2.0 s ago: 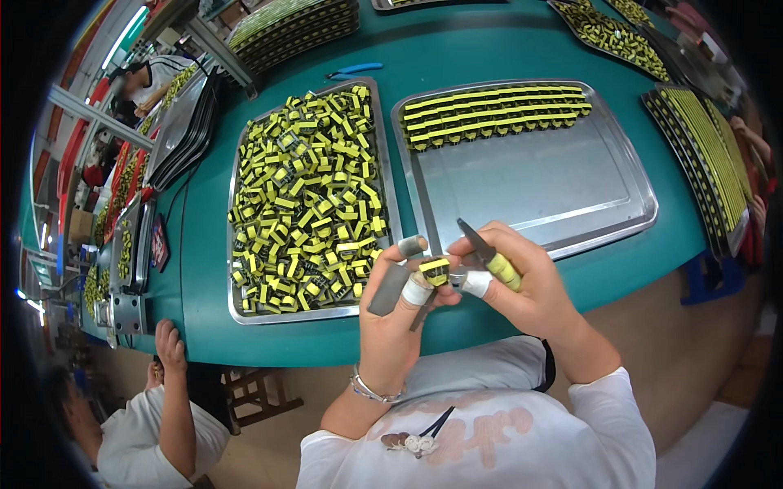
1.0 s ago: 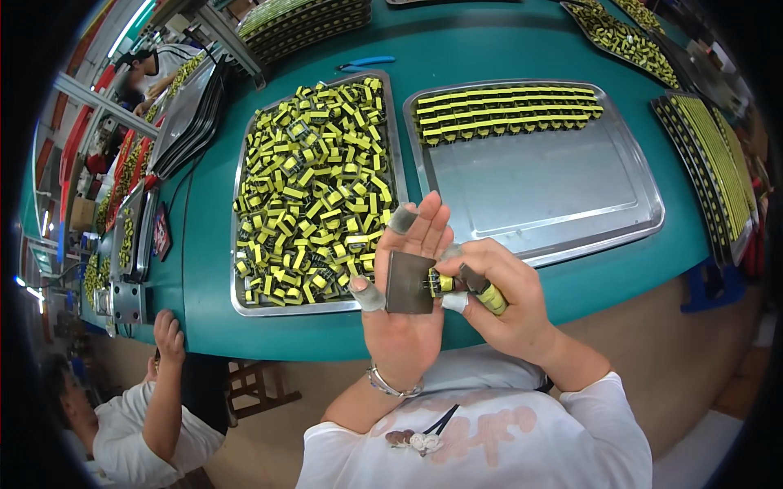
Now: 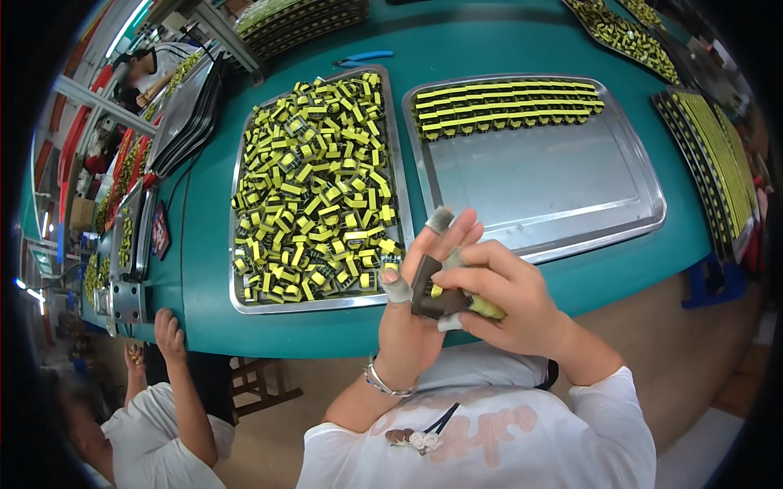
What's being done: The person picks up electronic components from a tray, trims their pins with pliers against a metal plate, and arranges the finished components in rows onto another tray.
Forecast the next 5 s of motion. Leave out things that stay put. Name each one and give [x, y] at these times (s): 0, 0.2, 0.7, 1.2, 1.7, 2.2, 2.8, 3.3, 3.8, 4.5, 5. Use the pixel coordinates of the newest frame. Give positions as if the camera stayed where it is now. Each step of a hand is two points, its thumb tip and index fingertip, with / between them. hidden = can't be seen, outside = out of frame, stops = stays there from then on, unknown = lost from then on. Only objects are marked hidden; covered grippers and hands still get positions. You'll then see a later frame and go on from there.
pliers with yellow-wrapped handle: [467, 302] [466, 344] [546, 315] [614, 116] [598, 113] [583, 167] [497, 280] [487, 279] stops
small dark metal plate: [423, 286] [443, 318] [378, 290] [385, 296] [392, 300] [385, 300] [378, 285] [388, 296] [390, 297] stops
yellow-and-black electronic component: [438, 290] [461, 291] [521, 292] [601, 114] [588, 116] [595, 118] stops
yellow-and-black electronic component: hidden hidden hidden [391, 243] [388, 244] [388, 245] [425, 269] [431, 271] stops
left hand: [369, 278]/[442, 210] [413, 284]/[466, 229] [396, 268]/[391, 246] [380, 281]/[390, 257] [378, 281]/[391, 257] [380, 285]/[390, 255] [415, 279]/[420, 239] [435, 284]/[423, 251] [435, 280]/[423, 250] stops
right hand: [468, 309]/[444, 287] [468, 318]/[448, 307] [531, 286]/[529, 269] [615, 125]/[612, 103] [598, 121]/[596, 104] [581, 180]/[577, 166] [499, 298]/[492, 267] [500, 290]/[486, 263] [494, 290]/[492, 266] [496, 290]/[493, 266] [504, 287]/[498, 266]

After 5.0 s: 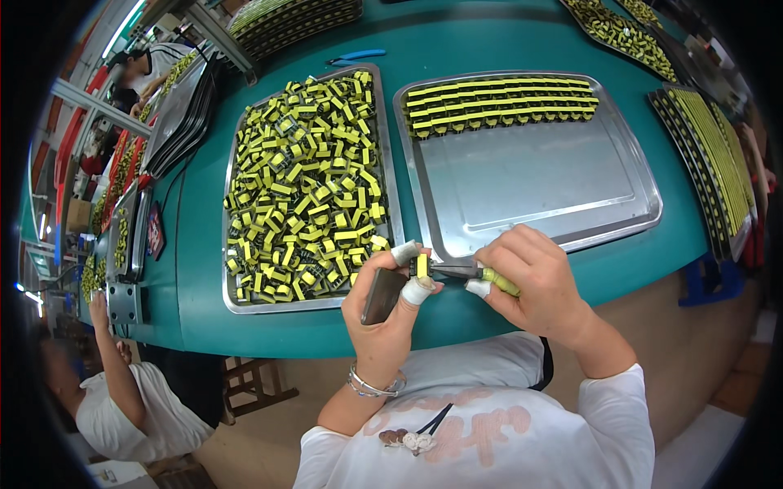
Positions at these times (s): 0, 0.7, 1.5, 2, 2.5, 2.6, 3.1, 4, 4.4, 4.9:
pliers with yellow-wrapped handle: [480, 274] [483, 254] [466, 285] [453, 309] [449, 300] [446, 305] [411, 360] [418, 363] [566, 196] [616, 116]
small dark metal plate: [383, 296] [387, 286] [392, 285] [408, 291] [415, 283] [413, 285] hidden hidden hidden hidden
yellow-and-black electronic component: [422, 265] [435, 273] [431, 286] [427, 293] hidden hidden hidden hidden hidden [612, 116]
left hand: [423, 276]/[408, 249] [413, 264]/[424, 241] [311, 289]/[391, 205] [347, 311]/[402, 205] [369, 299]/[424, 211] [366, 283]/[425, 216] [378, 327]/[423, 276] [381, 304]/[434, 264] [348, 262]/[351, 235] [350, 265]/[359, 241]
right hand: [495, 285]/[488, 265] [467, 281]/[460, 250] [444, 299]/[439, 267] [451, 310]/[430, 283] [448, 314]/[434, 285] [446, 317]/[430, 287] [428, 347]/[411, 341] [441, 350]/[425, 342] [561, 210]/[561, 184] [617, 126]/[617, 107]

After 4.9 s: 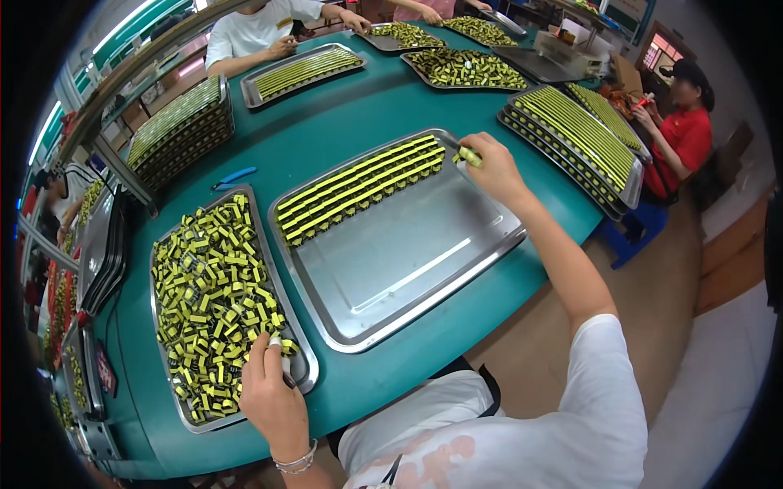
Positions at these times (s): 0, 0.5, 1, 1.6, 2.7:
pliers with yellow-wrapped handle: [465, 154] [449, 156] [464, 147] [493, 148] [480, 155]
yellow-and-black electronic component: [456, 158] [441, 164] [448, 162] stops
right hand: [468, 162]/[463, 145] [452, 163]/[447, 149] [466, 155]/[465, 141] [487, 155]/[492, 149] [482, 163]/[482, 154]

